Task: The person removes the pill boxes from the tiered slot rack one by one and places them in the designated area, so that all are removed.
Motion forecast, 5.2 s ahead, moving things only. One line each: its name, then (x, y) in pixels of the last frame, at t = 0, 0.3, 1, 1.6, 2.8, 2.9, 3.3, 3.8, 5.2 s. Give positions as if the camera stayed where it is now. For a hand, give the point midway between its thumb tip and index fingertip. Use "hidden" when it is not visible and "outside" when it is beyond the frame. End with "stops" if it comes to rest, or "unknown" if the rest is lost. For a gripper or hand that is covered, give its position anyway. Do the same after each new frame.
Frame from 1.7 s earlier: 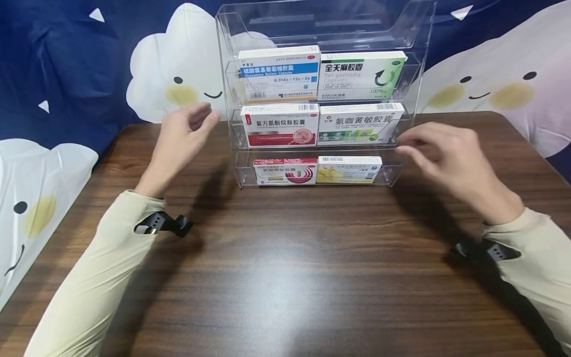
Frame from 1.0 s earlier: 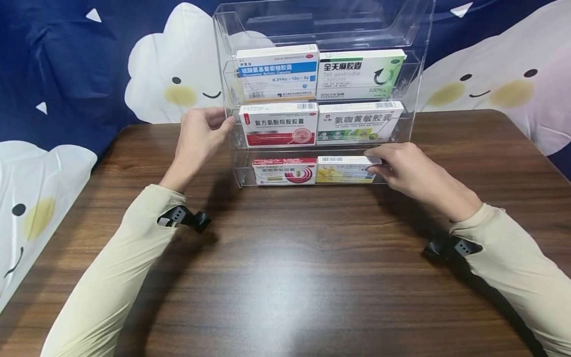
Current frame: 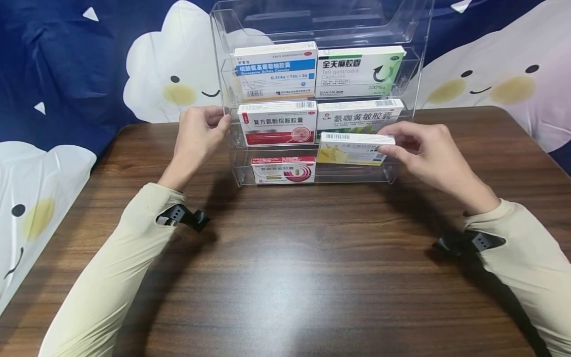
yellow and white pill box: (355, 150) (359, 148) (355, 183) (352, 200) (345, 196) stops
right hand: (387, 144) (392, 143) (385, 170) (379, 181) (359, 205) (359, 205) (342, 183) (323, 168) (325, 160)

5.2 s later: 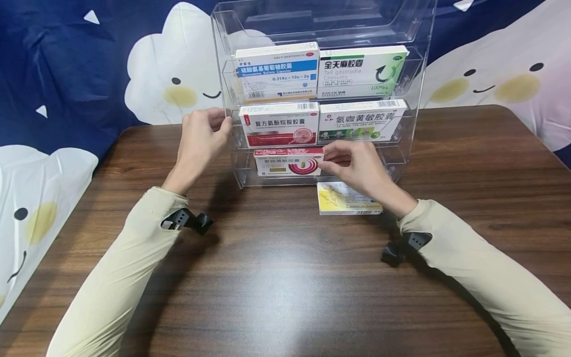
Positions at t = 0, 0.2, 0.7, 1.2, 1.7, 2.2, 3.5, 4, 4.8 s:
white pill box with pink rings: (289, 163) (290, 163) (284, 184) (284, 196) stops
white pill box with green picture strip: (360, 121) (360, 121) (360, 121) (360, 121) (360, 121) (360, 121) (360, 123) (361, 122) (377, 100)
right hand: (327, 161) (329, 160) (323, 180) (318, 189) (302, 212) (310, 211) (400, 108) (402, 109) (427, 94)

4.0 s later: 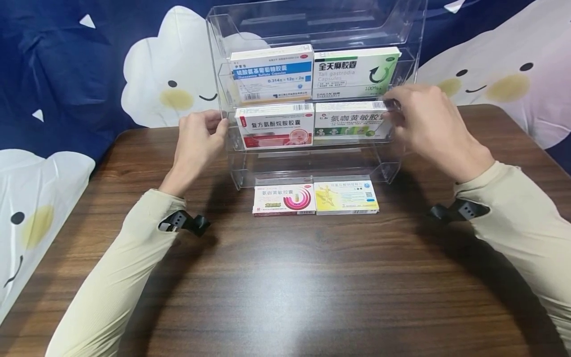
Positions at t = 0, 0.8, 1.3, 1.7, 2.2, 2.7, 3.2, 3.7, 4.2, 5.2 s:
white pill box with green picture strip: (356, 122) (371, 100) (381, 116) (376, 135) (365, 155) (361, 176) (357, 198) (357, 220) (361, 233) (358, 231)
right hand: (395, 109) (419, 94) (430, 105) (422, 124) (408, 142) (400, 160) (393, 181) (392, 201) (394, 213) (382, 219)

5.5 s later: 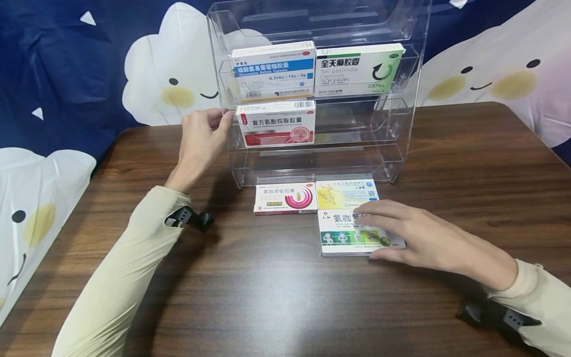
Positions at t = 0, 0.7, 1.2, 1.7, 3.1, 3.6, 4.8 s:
red and white pill box: (277, 124) (277, 124) (277, 124) (277, 124) (290, 116) (288, 151) (274, 231)
right hand: (369, 239) (366, 229) (343, 148) (319, 122) (335, 116) (333, 152) (311, 214)

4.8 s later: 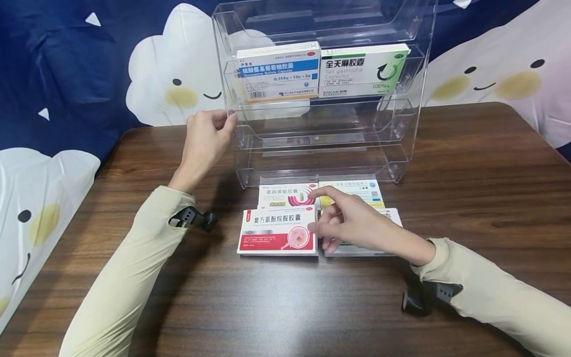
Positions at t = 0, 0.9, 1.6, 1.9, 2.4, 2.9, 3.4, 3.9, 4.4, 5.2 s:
white and green pill box with curved arrow: (362, 70) (362, 70) (362, 70) (362, 70) (362, 70) (362, 70) (362, 70) (362, 70) (362, 71) (372, 55)
right hand: (316, 215) (305, 249) (310, 246) (311, 244) (309, 242) (307, 245) (338, 162) (395, 71) (403, 46) (411, 34)

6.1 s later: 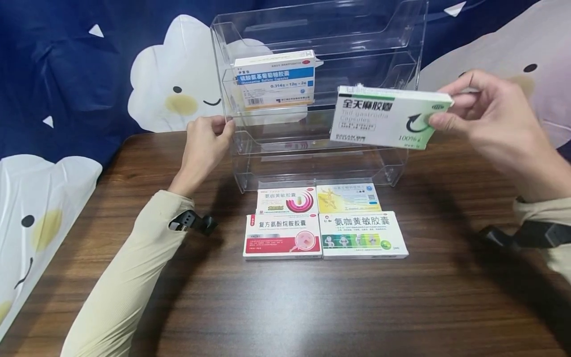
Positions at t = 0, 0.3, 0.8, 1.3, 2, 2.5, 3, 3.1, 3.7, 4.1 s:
white and green pill box with curved arrow: (387, 119) (370, 156) (371, 206) (380, 270) (377, 293) (375, 293) (373, 287) (372, 285) stops
right hand: (437, 112) (421, 152) (418, 202) (426, 261) (418, 267) (379, 310) (377, 301) (377, 299) (372, 296) (382, 236)

